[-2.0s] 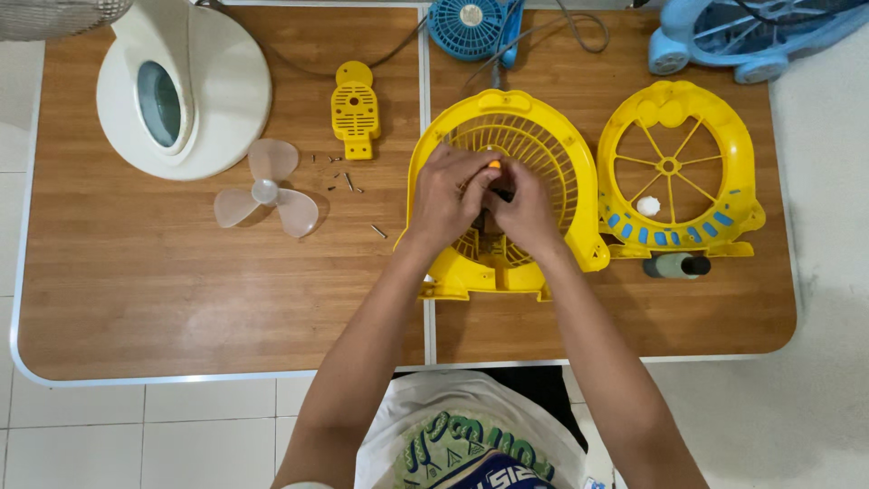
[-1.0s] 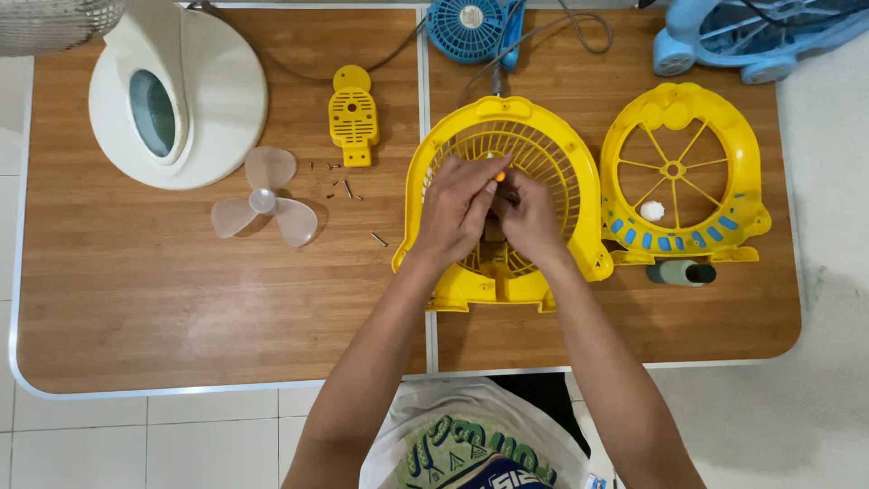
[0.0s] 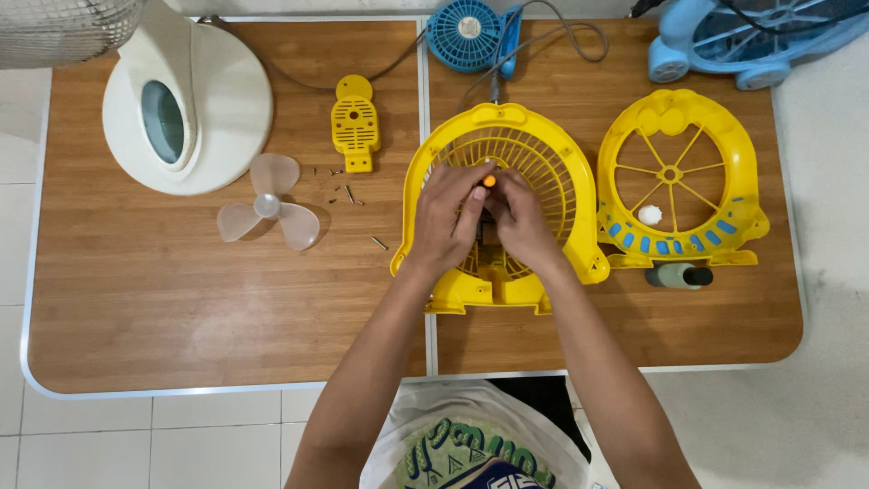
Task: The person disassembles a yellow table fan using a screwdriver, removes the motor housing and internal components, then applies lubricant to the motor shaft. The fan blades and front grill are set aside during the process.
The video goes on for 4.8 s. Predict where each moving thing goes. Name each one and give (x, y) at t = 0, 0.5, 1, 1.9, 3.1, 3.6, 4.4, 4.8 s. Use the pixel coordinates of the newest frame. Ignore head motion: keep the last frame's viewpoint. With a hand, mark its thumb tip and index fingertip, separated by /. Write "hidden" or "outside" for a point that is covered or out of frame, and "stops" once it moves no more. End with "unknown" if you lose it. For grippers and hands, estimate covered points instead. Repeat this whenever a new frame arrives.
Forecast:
left hand: (481, 188)/(491, 164) (496, 191)/(475, 179) (487, 188)/(494, 167) (479, 194)/(491, 165) (506, 203)/(477, 181) (491, 196)/(482, 172) stops
right hand: (490, 199)/(480, 181) (482, 206)/(484, 186) (488, 200)/(478, 181) (487, 200)/(476, 185) (489, 215)/(486, 195) (482, 213)/(486, 189) (489, 205)/(483, 184) (485, 217)/(483, 187)

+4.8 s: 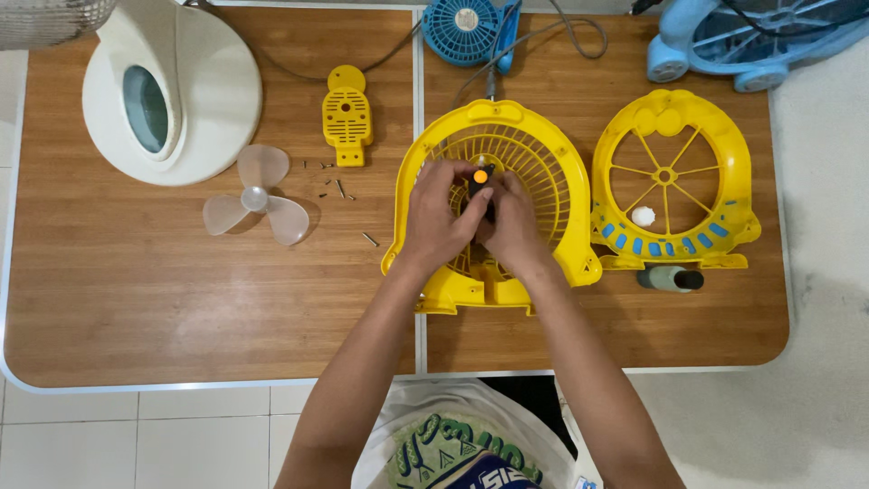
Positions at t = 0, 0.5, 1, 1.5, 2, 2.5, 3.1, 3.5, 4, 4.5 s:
black and orange screwdriver: (479, 181) (465, 178) (441, 170) (430, 163) (357, 204) (328, 231) (333, 228) (314, 220) (436, 162) (542, 173)
long silver screw: hidden hidden hidden (480, 178) (396, 175) (376, 202) (354, 232) stops
left hand: (485, 192)/(471, 172) (483, 186)/(453, 171) (457, 172)/(433, 162) (433, 167)/(436, 156) (383, 195)/(370, 195) (337, 233)/(325, 234) (344, 232)/(324, 227) (330, 213)/(313, 211) (451, 170)/(445, 135) (545, 192)/(550, 163)
right hand: (479, 215)/(478, 184) (479, 204)/(469, 187) (486, 190)/(484, 182) (488, 178)/(485, 165) (393, 174)/(394, 164) (350, 205)/(346, 191) (357, 210)/(354, 205) (387, 194)/(381, 188) (448, 192)/(441, 169) (532, 188)/(530, 176)

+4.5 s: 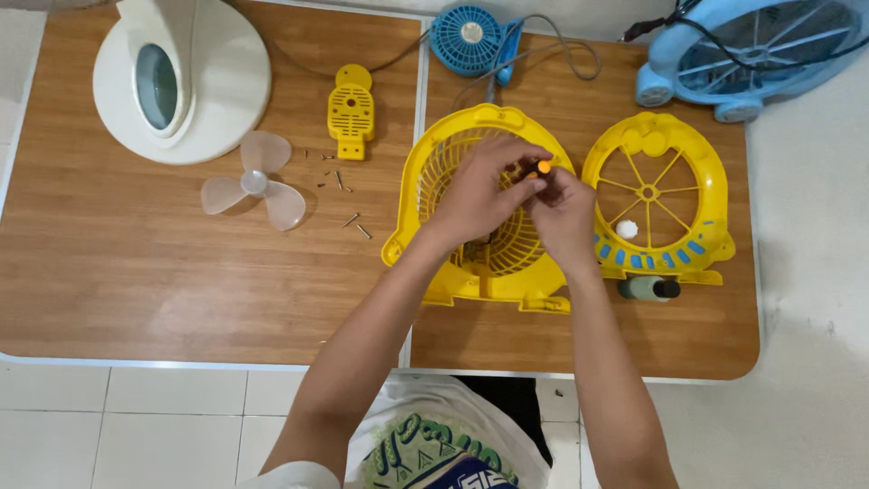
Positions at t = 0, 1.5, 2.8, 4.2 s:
black and orange screwdriver: (535, 170) (532, 186) (528, 183) (524, 186)
left hand: (537, 187)/(542, 160) (530, 186)/(545, 172) (529, 194)/(532, 172) (536, 198)/(521, 169)
right hand: (524, 188)/(523, 176) (514, 195)/(517, 186) (520, 198)/(519, 184) (531, 209)/(521, 189)

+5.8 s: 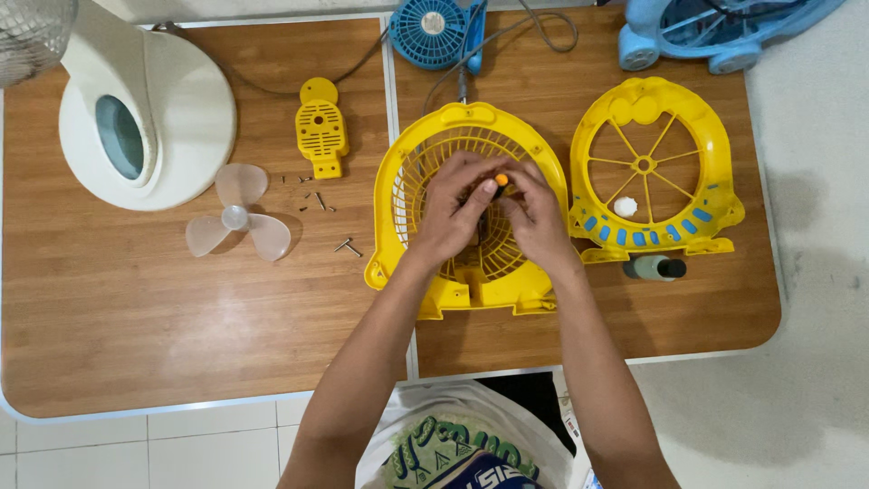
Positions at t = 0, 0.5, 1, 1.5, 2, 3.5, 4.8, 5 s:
left hand: (495, 185)/(503, 162) (508, 201)/(494, 179) (488, 190)/(501, 167) (506, 203)/(491, 178) (509, 205)/(497, 177) (491, 193)/(496, 172) (490, 199)/(503, 172) (498, 201)/(497, 177)

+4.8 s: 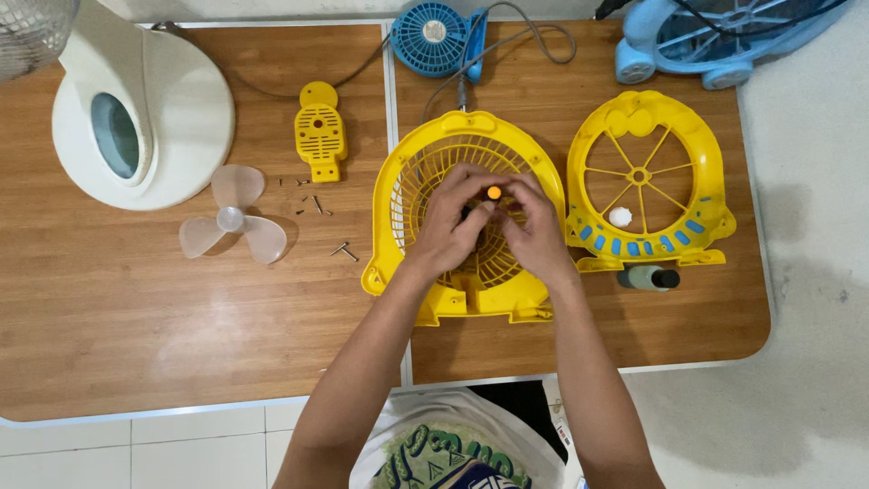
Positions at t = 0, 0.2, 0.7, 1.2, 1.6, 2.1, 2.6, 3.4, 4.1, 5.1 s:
black and orange screwdriver: (493, 196) (496, 196) (499, 195) (477, 177) (480, 180) (477, 184) (465, 171) (403, 185) (303, 237) (329, 223)
left hand: (490, 208)/(503, 181) (498, 210)/(498, 186) (494, 210)/(502, 181) (480, 188)/(475, 164) (483, 189)/(475, 165) (480, 196)/(470, 173) (470, 182)/(459, 161) (436, 197)/(423, 186) (318, 246)/(303, 241) (350, 229)/(335, 208)
right hand: (496, 215)/(491, 188) (495, 218)/(492, 189) (498, 213)/(492, 189) (486, 226)/(486, 198) (485, 223)/(484, 199) (473, 220)/(472, 206) (472, 219)/(474, 212) (468, 205)/(472, 190) (348, 221)/(344, 213) (425, 203)/(417, 196)

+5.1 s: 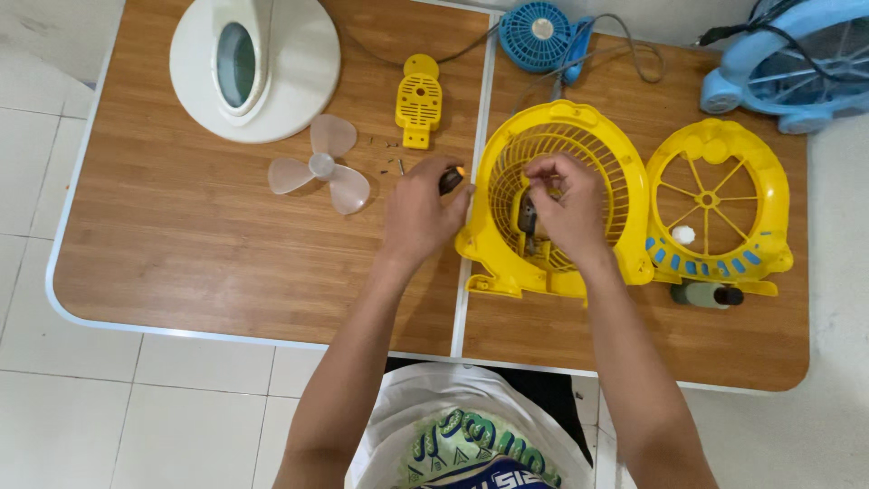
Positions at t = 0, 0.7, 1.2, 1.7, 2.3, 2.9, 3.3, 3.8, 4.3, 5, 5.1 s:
black and orange screwdriver: (451, 179) hidden hidden hidden (546, 178) (470, 176) (432, 188) (391, 199) (382, 199) hidden hidden
black motor bracket: (527, 211) (554, 202) (556, 200) (565, 194) (574, 180) (520, 172) (482, 179) (438, 193) (409, 190) (406, 184) (405, 182)
left hand: (470, 188)/(459, 167) (531, 192)/(528, 200) (537, 193)/(535, 191) (552, 216)/(545, 188) (577, 183)/(567, 172) (509, 176)/(501, 173) (471, 187)/(460, 187) (421, 204)/(420, 194) (402, 204)/(389, 191) (380, 180)/(384, 189) (378, 177)/(384, 181)
right hand: (534, 180)/(530, 172) (569, 214)/(568, 194) (571, 209)/(574, 198) (572, 204)/(581, 184) (578, 191)/(580, 186) (523, 180)/(514, 171) (486, 185)/(480, 181) (437, 201)/(425, 183) (432, 192)/(423, 186) (426, 186)/(426, 180) (421, 189)/(426, 176)

